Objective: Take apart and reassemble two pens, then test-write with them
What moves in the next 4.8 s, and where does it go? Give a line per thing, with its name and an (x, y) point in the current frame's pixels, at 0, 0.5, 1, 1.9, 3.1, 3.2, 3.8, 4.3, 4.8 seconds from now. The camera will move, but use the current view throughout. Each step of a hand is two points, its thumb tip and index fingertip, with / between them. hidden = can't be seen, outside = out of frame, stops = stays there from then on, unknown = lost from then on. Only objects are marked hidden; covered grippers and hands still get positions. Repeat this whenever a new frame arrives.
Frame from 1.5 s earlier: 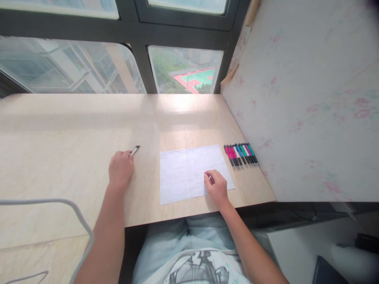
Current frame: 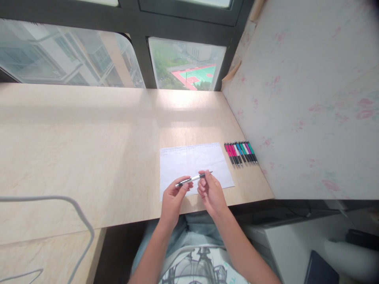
white and black pen: (192, 179) (192, 180) (192, 182) (189, 180) (186, 180) stops
left hand: (188, 185)/(188, 179) (184, 184)/(187, 180) (183, 182)/(186, 181) (183, 184)/(186, 180) (178, 180)/(182, 179) stops
right hand: (208, 171)/(201, 174) (207, 172)/(200, 177) (207, 176)/(200, 180) (207, 172)/(201, 174) (207, 175)/(197, 176) (208, 174)/(199, 173) (205, 177)/(203, 178) (205, 177)/(202, 185) (204, 178)/(201, 187)

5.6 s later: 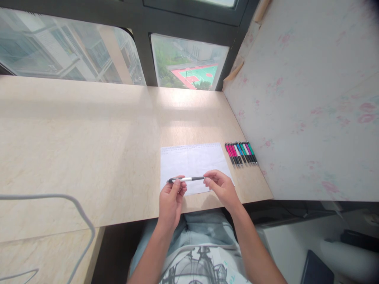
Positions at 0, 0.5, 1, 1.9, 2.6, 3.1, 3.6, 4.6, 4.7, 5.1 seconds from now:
white and black pen: (187, 179) (189, 181) (189, 181) (189, 181) (185, 177) (186, 176) (180, 175) stops
right hand: (206, 179)/(205, 178) (208, 174)/(211, 188) (208, 175)/(210, 190) (202, 181)/(201, 183) (204, 177)/(204, 176) (199, 177)/(197, 174) (195, 179)/(192, 177) (204, 174)/(203, 173) stops

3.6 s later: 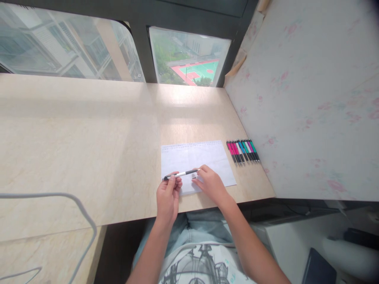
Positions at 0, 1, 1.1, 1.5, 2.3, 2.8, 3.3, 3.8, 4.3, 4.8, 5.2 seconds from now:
white and black pen: (181, 174) (182, 175) (182, 175) (183, 175) (188, 178) (185, 176) (186, 176) (190, 178) (189, 179) stops
left hand: (175, 176)/(177, 174) (176, 177)/(178, 174) (176, 177)/(178, 175) (176, 177)/(178, 175) (180, 178)/(183, 176) (178, 178)/(181, 176) (179, 178)/(181, 176) (185, 182)/(185, 178) (183, 179)/(185, 179) (185, 179)/(187, 182) (184, 179)/(186, 179)
right hand: (196, 178)/(193, 176) (206, 173)/(204, 171) (205, 173)/(204, 171) (203, 174)/(202, 172) (207, 170)/(204, 171) (204, 175)/(203, 180) (201, 175)/(201, 179) (200, 170)/(200, 187) (198, 174)/(200, 188) (197, 173)/(198, 188) (198, 179)/(197, 180)

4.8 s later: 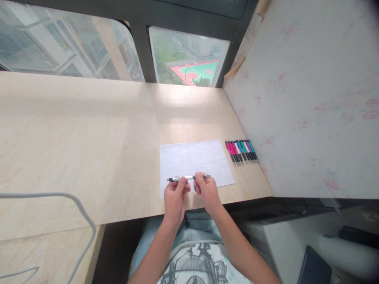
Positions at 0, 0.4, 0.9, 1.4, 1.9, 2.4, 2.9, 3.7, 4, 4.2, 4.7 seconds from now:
right hand: (197, 173)/(197, 187) (197, 178)/(196, 179) (200, 176)/(198, 178) (200, 178)/(198, 175) (198, 180)/(199, 173) (200, 175)/(198, 177) (200, 174)/(199, 179) (200, 175)/(198, 173) stops

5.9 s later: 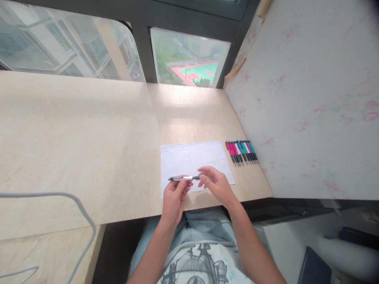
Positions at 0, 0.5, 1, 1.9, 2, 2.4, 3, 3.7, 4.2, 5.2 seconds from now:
white and black pen: (185, 178) (182, 178) (178, 177) (174, 177) (174, 176) (174, 176) (175, 175) (176, 173) (170, 170) (171, 168)
black pen grip section: hidden (203, 176) (211, 172) (207, 154) stops
small pen spring: hidden hidden hidden hidden hidden hidden hidden hidden (205, 164) (201, 155)
left hand: (185, 179)/(186, 177) (185, 179)/(186, 177) (181, 178)/(183, 178) (176, 177)/(178, 176) (176, 178)/(179, 176) (177, 177)/(179, 175) (179, 176)/(181, 175) (181, 174)/(180, 173) (175, 170)/(174, 169) (176, 169)/(176, 168)
right hand: (201, 178)/(198, 174) (203, 179)/(201, 176) (209, 173)/(208, 173) (209, 156)/(209, 155) (208, 156)/(209, 155) (208, 156)/(209, 155) (199, 177)/(196, 174) (201, 176)/(200, 181) (207, 167)/(204, 168) (198, 162)/(196, 164)

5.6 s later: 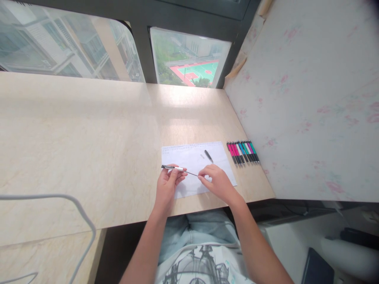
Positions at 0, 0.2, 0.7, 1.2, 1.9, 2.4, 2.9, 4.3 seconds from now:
white and black pen: (174, 168) (159, 166) (166, 169) (175, 168) (175, 168) (173, 169) (173, 170) (189, 162)
thin ink refill: (193, 174) (201, 167) (200, 158) stops
left hand: (177, 168)/(177, 167) (164, 167)/(164, 166) (170, 170)/(170, 168) (180, 170)/(181, 168) (180, 170)/(180, 168) (179, 171)/(179, 169) (178, 171)/(179, 169) (186, 176)/(184, 168)
right hand: (200, 177)/(199, 180) (208, 173)/(207, 176) (205, 164)/(204, 166) (194, 172)/(191, 170) (197, 168)/(195, 172) (199, 157)/(196, 158) (200, 160)/(196, 157) (193, 172)/(194, 173)

